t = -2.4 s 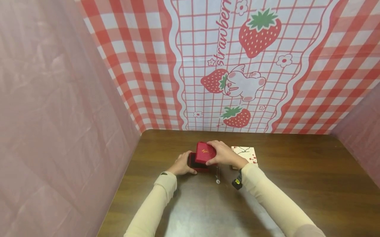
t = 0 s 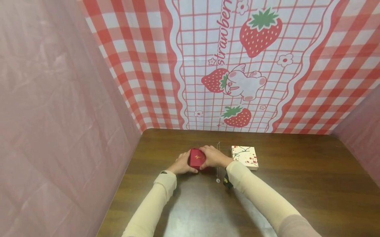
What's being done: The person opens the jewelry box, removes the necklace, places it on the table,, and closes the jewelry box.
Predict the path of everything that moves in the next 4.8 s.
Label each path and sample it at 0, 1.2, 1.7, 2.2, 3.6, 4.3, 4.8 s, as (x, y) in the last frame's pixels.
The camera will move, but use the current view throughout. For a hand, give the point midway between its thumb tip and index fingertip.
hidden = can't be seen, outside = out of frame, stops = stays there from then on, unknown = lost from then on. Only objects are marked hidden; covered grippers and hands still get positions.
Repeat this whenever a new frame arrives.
right hand: (203, 158) (203, 159) (203, 160) (202, 159) (206, 155) (220, 149) (235, 150)

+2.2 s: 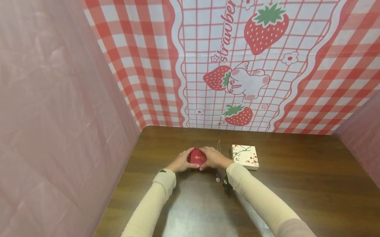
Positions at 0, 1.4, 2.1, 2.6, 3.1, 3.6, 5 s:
right hand: (202, 158) (206, 154) (221, 148) (236, 149) (245, 152) (248, 154) (248, 155)

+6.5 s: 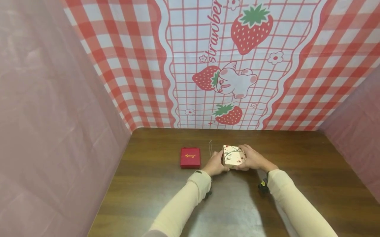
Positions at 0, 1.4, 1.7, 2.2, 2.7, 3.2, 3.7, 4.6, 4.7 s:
cream floral box lid: (235, 155) (233, 156) (233, 154) (234, 152) (234, 150) (236, 151) (245, 146) (249, 151) (251, 152)
beige box base with black lining: (234, 165) (232, 166) (232, 164) (232, 163) (231, 160) (232, 160) (230, 155) (229, 153) (229, 152)
left hand: (230, 159) (231, 158) (230, 155) (230, 154) (230, 151) (231, 152) (227, 153) stops
right hand: (240, 156) (238, 158) (238, 156) (238, 155) (239, 153) (240, 152) (248, 147) (254, 152) (255, 153)

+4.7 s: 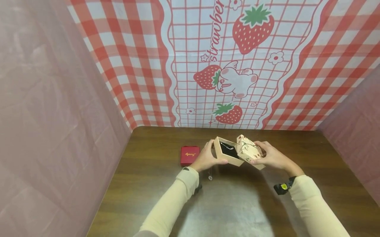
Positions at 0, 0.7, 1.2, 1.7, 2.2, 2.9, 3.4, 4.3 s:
cream floral box lid: (251, 151) (257, 160) (262, 175) (264, 185) (266, 188) stops
right hand: (255, 152) (262, 160) (266, 174) (270, 186) (272, 190) (269, 179) (265, 171) (257, 160)

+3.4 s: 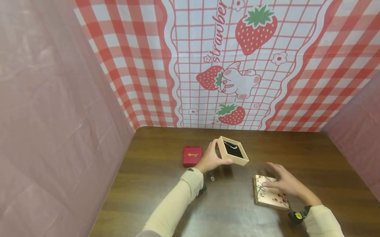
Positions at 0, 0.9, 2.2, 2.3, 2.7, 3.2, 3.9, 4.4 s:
beige box base with black lining: (233, 151) (236, 152) (240, 156) stops
silver necklace with curved pendant: (234, 147) (237, 148) (242, 153) (242, 153) (244, 153) (245, 152) stops
left hand: (230, 150) (233, 151) (237, 156) (237, 156) (236, 154) (237, 153) stops
right hand: (268, 173) (260, 161) (250, 157) (250, 158) (251, 158) (252, 157) (251, 155) (251, 154)

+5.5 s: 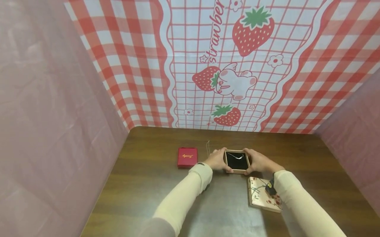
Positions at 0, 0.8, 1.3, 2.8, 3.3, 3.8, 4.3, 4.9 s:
right hand: (246, 162) (245, 160) (242, 152) (239, 159) (236, 157) (238, 155) (241, 153) (244, 149)

